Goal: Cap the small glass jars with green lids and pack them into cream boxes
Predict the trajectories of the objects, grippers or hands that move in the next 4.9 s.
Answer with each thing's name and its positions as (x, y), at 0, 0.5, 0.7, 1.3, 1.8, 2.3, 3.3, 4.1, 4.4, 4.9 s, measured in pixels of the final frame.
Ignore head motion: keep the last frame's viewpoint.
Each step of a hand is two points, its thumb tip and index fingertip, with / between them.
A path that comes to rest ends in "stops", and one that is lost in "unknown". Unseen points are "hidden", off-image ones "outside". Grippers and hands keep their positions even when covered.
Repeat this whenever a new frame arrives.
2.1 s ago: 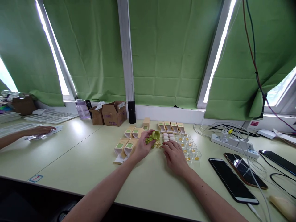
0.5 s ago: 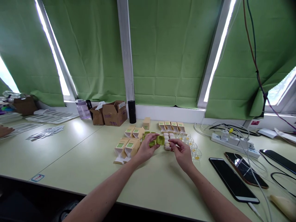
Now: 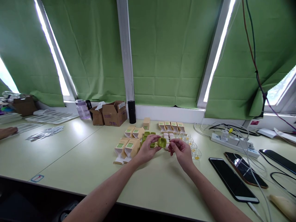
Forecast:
left hand: (162, 147)/(161, 138) (163, 149)/(162, 139) (164, 151)/(162, 140) (165, 152)/(164, 142) (166, 154)/(164, 142) (165, 154)/(165, 143) (160, 145)/(160, 143) (162, 146)/(160, 148) (162, 145)/(160, 148) (161, 144)/(158, 147)
right hand: (171, 142)/(170, 143) (169, 146)/(168, 145) (170, 147)/(166, 145) (169, 147)/(166, 147) (169, 147)/(166, 149) (168, 148)/(165, 149) (169, 150)/(167, 139) (168, 151)/(165, 142) stops

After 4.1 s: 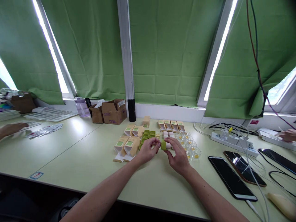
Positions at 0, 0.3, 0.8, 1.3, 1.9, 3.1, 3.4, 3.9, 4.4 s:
left hand: (162, 144)/(160, 147) (161, 143)/(159, 146) (161, 142)/(158, 145) (158, 143)/(158, 137) (162, 147)/(166, 138) (161, 147)/(165, 138) (161, 147)/(164, 138) (162, 147)/(165, 137) (162, 144)/(162, 141)

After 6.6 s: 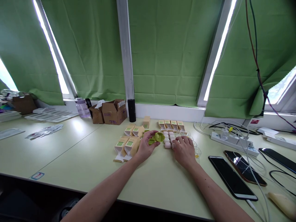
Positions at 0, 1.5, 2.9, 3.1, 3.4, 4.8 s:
green square lid: (159, 137) (160, 137) (160, 140) (161, 141) stops
small white inner pot: hidden (172, 139) (168, 142) stops
left hand: (159, 143)/(157, 133) (159, 141)/(158, 132) (159, 141)/(159, 136) (161, 143)/(161, 137) (162, 144)/(162, 137) (166, 149)/(163, 134)
right hand: (177, 147)/(173, 145) (176, 139)/(173, 139) (169, 142)/(168, 138) (168, 142)/(166, 139) stops

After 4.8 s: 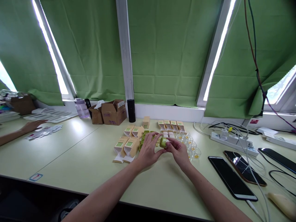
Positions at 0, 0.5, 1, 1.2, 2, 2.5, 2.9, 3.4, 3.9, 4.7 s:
right hand: (167, 143)/(165, 139) (166, 143)/(166, 143) (166, 147)/(165, 140) stops

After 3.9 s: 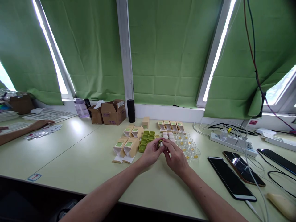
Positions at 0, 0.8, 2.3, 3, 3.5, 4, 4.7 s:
green square lid: (160, 142) (160, 143) (165, 143) (160, 139) (156, 135) (155, 134) (152, 132)
small white inner pot: (161, 144) (161, 145) hidden (165, 141) (159, 137) (159, 136) (156, 134)
clear glass jar with yellow dot: hidden hidden hidden hidden (186, 158) (186, 157) (166, 139)
left hand: (167, 146)/(166, 139) (167, 146)/(166, 140) (159, 147)/(167, 139) (162, 142)/(161, 137) (157, 136)/(158, 140) (156, 136)/(156, 140) (153, 134)/(154, 137)
right hand: (165, 149)/(161, 142) (165, 148)/(161, 142) (170, 141)/(168, 140) (171, 141)/(166, 145) (181, 138)/(180, 139) (191, 156)/(187, 157) (169, 139)/(169, 134)

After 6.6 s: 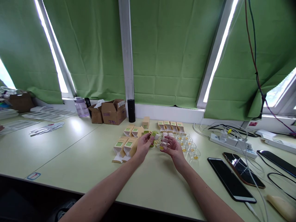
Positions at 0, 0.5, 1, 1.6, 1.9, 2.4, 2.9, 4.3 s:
green square lid: (154, 134) (156, 136) (158, 138) (160, 139) (160, 140) (160, 141) (161, 140) (164, 139)
small white inner pot: (157, 137) (158, 140) (160, 141) (161, 143) hidden hidden hidden hidden
left hand: (156, 136)/(155, 136) (157, 138)/(158, 136) (159, 140)/(159, 137) (160, 141)/(160, 138) (160, 141)/(160, 138) (160, 141)/(160, 138) (160, 141)/(158, 137) (160, 145)/(159, 135)
right hand: (163, 147)/(166, 138) (164, 144)/(165, 139) (164, 144)/(165, 139) (164, 144)/(166, 139) (164, 144)/(166, 139) (164, 144)/(166, 138) (165, 143)/(167, 137) (170, 140)/(167, 137)

